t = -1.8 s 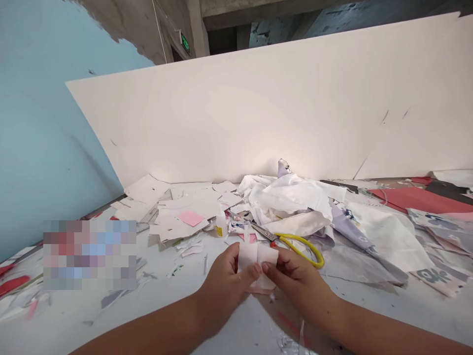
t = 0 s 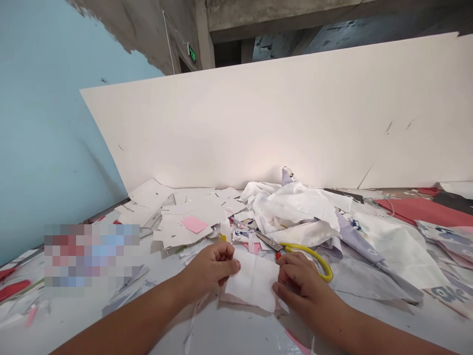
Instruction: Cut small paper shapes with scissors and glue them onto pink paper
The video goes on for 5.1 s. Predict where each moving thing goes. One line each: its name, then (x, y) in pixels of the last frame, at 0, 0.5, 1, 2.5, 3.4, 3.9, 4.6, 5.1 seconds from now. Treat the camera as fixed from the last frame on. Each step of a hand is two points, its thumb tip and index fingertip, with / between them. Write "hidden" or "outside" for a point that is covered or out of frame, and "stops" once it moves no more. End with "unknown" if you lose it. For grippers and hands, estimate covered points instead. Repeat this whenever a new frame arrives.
red and yellow handled scissors: (282, 250) (284, 252) (297, 236) (327, 233) (307, 250) (305, 252) (311, 258) (313, 253)
small white fabric piece: (252, 280) (243, 256) (240, 247) (287, 229) (251, 179) (251, 177) (279, 190) (289, 197)
left hand: (239, 263)/(231, 265) (233, 245)/(233, 250) (230, 237)/(221, 247) (269, 216)/(260, 228) (242, 175)/(232, 184) (239, 172)/(229, 182) (264, 186)/(255, 196) (276, 194)/(267, 204)
right hand: (274, 282)/(290, 294) (297, 267)/(301, 269) (307, 253)/(316, 258) (316, 228)/(326, 243) (324, 249)/(312, 279) (299, 274)/(289, 256) (344, 281)/(291, 267) (349, 273)/(298, 264)

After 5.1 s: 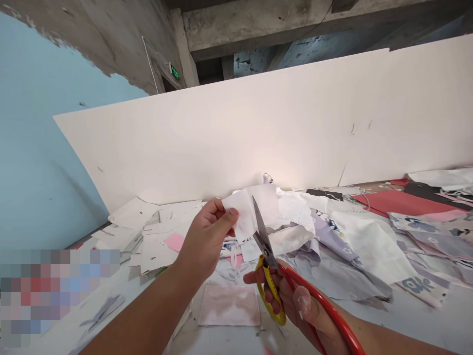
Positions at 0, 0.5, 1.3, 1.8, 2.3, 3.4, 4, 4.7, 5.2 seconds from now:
red and yellow handled scissors: (273, 264) (273, 265) (271, 267) (272, 266) (273, 264) (289, 253) (292, 250) (296, 245) (297, 239)
small white fabric piece: (249, 210) (244, 215) (242, 227) (239, 221) (236, 215) (253, 260) (254, 255) (267, 265) (246, 236)
left hand: (236, 208)/(230, 218) (231, 206)/(227, 215) (245, 222)/(236, 229) (239, 227)/(235, 225) (229, 223)/(227, 218) (249, 257)/(246, 246) (249, 244)/(242, 236) (263, 256)/(259, 236) (237, 226)/(238, 217)
right hand: (295, 284)/(263, 277) (296, 281)/(266, 278) (276, 275)/(270, 289) unknown

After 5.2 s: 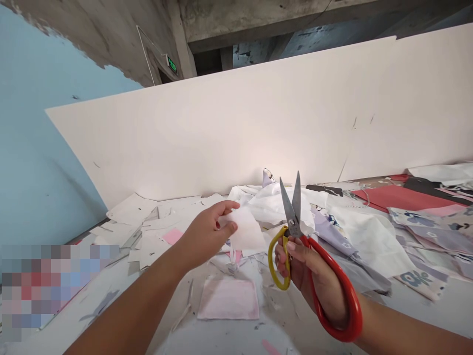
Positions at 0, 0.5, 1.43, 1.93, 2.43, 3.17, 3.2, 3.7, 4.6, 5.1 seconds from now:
red and yellow handled scissors: (297, 235) (270, 265) (268, 267) (271, 262) (274, 259) (273, 262) stops
small white fabric piece: (245, 232) (218, 215) (236, 221) (235, 215) (241, 214) (238, 214) (238, 214) (234, 212) (238, 220) (238, 221)
left hand: (236, 222)/(237, 213) (212, 209)/(214, 211) (224, 227)/(227, 228) (227, 214)/(219, 210) (248, 226)/(241, 244) (246, 231)/(235, 253) (246, 230)/(235, 252) (243, 218)/(231, 244) (244, 222)/(231, 249) (249, 226)/(231, 251)
right hand: (285, 243)/(286, 260) (279, 252)/(267, 299) (276, 247)/(264, 302) (279, 256)/(272, 300) (277, 260)/(278, 290) (275, 269)/(279, 299) (275, 270)/(279, 299) (268, 276)/(271, 292) (289, 272)/(255, 282) (283, 271)/(259, 280)

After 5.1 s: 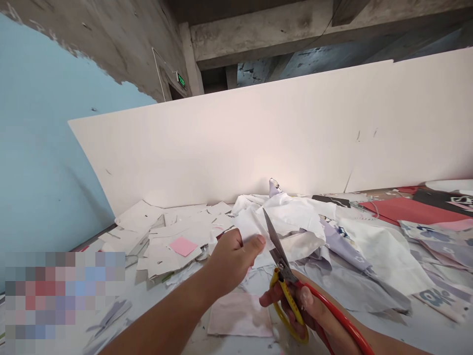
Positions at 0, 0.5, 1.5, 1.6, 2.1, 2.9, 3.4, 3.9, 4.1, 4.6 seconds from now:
small white fabric piece: (252, 230) (252, 230) (253, 234) (253, 234) (253, 235) (248, 232) (248, 232) (252, 238) stops
left hand: (263, 236)/(246, 260) (266, 241)/(242, 256) (261, 240)/(240, 259) (261, 240)/(241, 259) (260, 241)/(242, 257) (256, 237)/(240, 253) (254, 235)/(239, 250) (259, 246)/(237, 256) (261, 245)/(238, 256) (261, 250)/(238, 258)
right hand: (301, 282)/(274, 292) (298, 284)/(282, 303) (294, 281)/(295, 315) (294, 284)/(296, 318) (293, 285)/(300, 321) (285, 286)/(280, 311) (314, 313)/(281, 314) (316, 296)/(273, 306) (309, 290)/(274, 308) (304, 287)/(281, 306)

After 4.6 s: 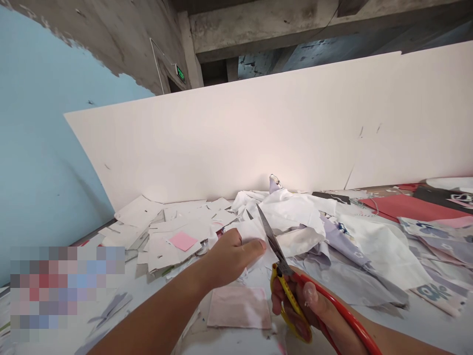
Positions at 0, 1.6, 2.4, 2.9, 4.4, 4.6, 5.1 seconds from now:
red and yellow handled scissors: (285, 269) (287, 273) (288, 273) (289, 273) (299, 259) (298, 263) (292, 272)
small white fabric piece: (251, 235) (254, 241) (261, 255) (262, 254) (240, 284) (229, 295) (229, 309)
left hand: (261, 245)/(238, 253) (262, 235)/(248, 253) (264, 242)/(250, 256) (265, 242)/(252, 258) (233, 270)/(229, 268) (221, 287)/(216, 299) (227, 294)/(223, 296)
right hand: (304, 282)/(281, 300) (296, 282)/(300, 314) (306, 276)/(278, 298) (296, 274)/(300, 313) (279, 278)/(281, 281) (276, 279)/(283, 285) (276, 282)/(280, 280)

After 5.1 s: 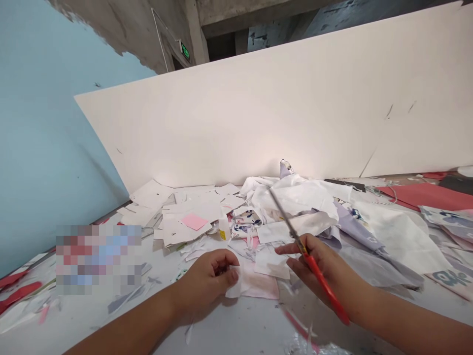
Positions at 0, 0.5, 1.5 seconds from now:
red and yellow handled scissors: (303, 251) (286, 251) (295, 253)
small white fabric piece: (241, 280) (242, 277) (251, 274)
left hand: (239, 267)/(235, 269) (232, 263)/(230, 271) (242, 258)/(239, 267)
right hand: (287, 260)/(290, 258) (296, 268)/(300, 265) (279, 271)/(284, 261)

